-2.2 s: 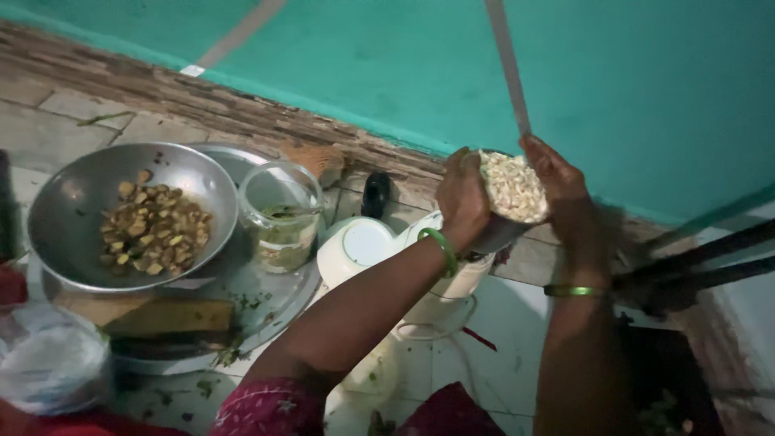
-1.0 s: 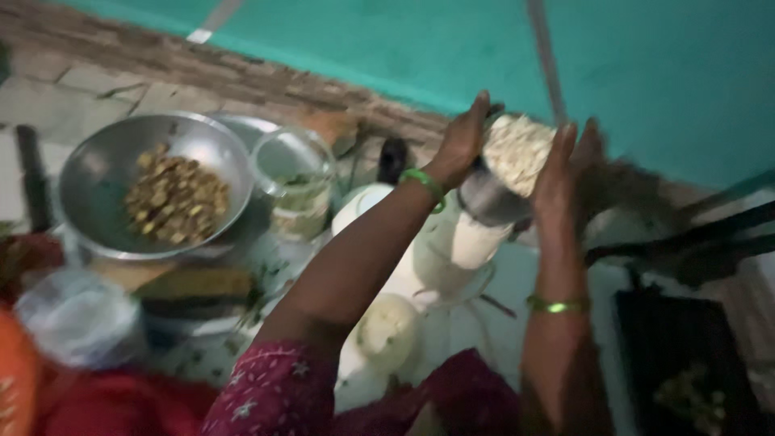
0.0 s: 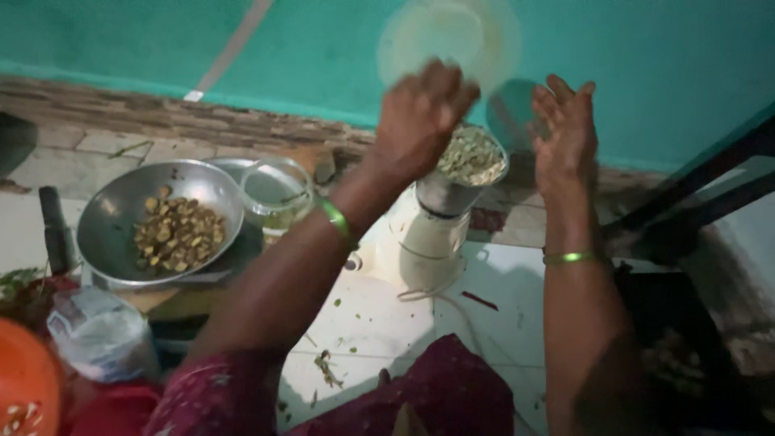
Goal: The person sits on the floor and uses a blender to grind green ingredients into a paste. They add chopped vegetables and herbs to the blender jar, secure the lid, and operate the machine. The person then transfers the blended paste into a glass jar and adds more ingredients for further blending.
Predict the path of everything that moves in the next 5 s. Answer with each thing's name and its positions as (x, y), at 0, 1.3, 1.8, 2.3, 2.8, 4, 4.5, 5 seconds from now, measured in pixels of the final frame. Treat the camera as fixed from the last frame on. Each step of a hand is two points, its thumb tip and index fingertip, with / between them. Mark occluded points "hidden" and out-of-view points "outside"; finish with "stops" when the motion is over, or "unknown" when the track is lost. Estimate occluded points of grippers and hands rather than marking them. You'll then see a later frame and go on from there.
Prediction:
translucent plastic blender lid: (448, 48) (412, 119) (416, 139) (416, 142) (415, 142) (432, 145) stops
left hand: (453, 114)/(463, 95) (437, 195)/(445, 180) (351, 257)/(337, 262) (356, 266)/(350, 258) (370, 223)/(359, 208) (436, 128)/(440, 112) stops
right hand: (588, 90)/(551, 81) (429, 129)/(443, 105) (428, 132)/(442, 109) (429, 133)/(443, 109) (428, 138)/(433, 122) (460, 115)/(469, 120) (462, 113)/(472, 125) (458, 111)/(469, 120)

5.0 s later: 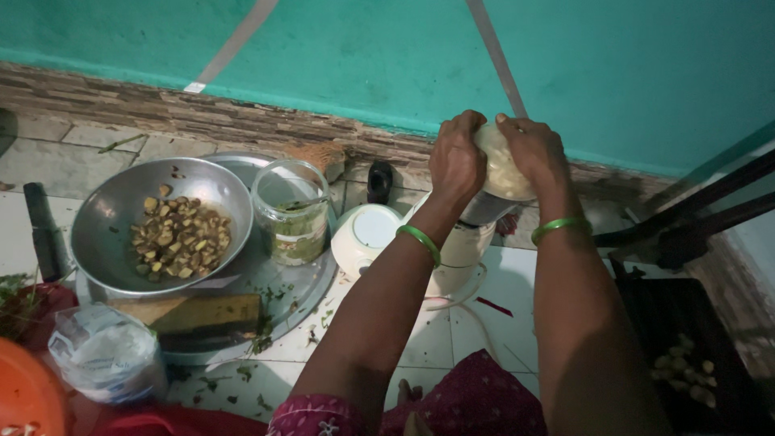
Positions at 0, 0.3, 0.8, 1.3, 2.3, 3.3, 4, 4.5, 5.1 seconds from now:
left hand: (472, 139)/(481, 120) (476, 135)/(481, 120) (475, 138)/(481, 121) (473, 138)/(482, 124) (468, 143)/(480, 127) (466, 142)/(481, 126) (466, 144)/(480, 126) (467, 147)/(478, 124) (452, 154)/(447, 133)
right hand: (499, 117)/(505, 126) (492, 120)/(499, 126) (492, 120)/(498, 126) (491, 120)/(498, 125) (493, 119)/(496, 125) (494, 117)/(498, 121) (492, 117)/(498, 121) (494, 121)/(500, 109) (477, 124)/(494, 121)

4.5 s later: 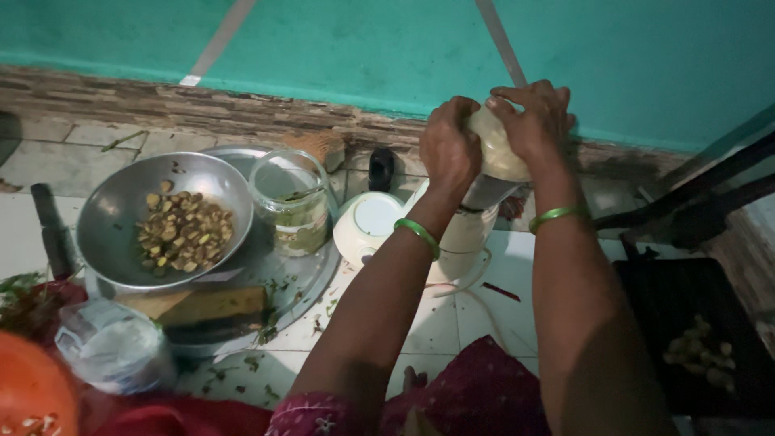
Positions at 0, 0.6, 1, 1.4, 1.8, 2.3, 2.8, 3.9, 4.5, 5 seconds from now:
left hand: (461, 131)/(472, 107) (446, 139)/(441, 117) (339, 373)/(346, 370) (343, 379)/(351, 364) (365, 265)/(367, 253) (376, 245)/(378, 246) (379, 241)/(383, 239) stops
right hand: (489, 103)/(496, 91) (471, 107)/(489, 103) (467, 113)/(487, 111) (477, 111)/(488, 109) (481, 108)/(490, 105) (472, 105)/(492, 99) stops

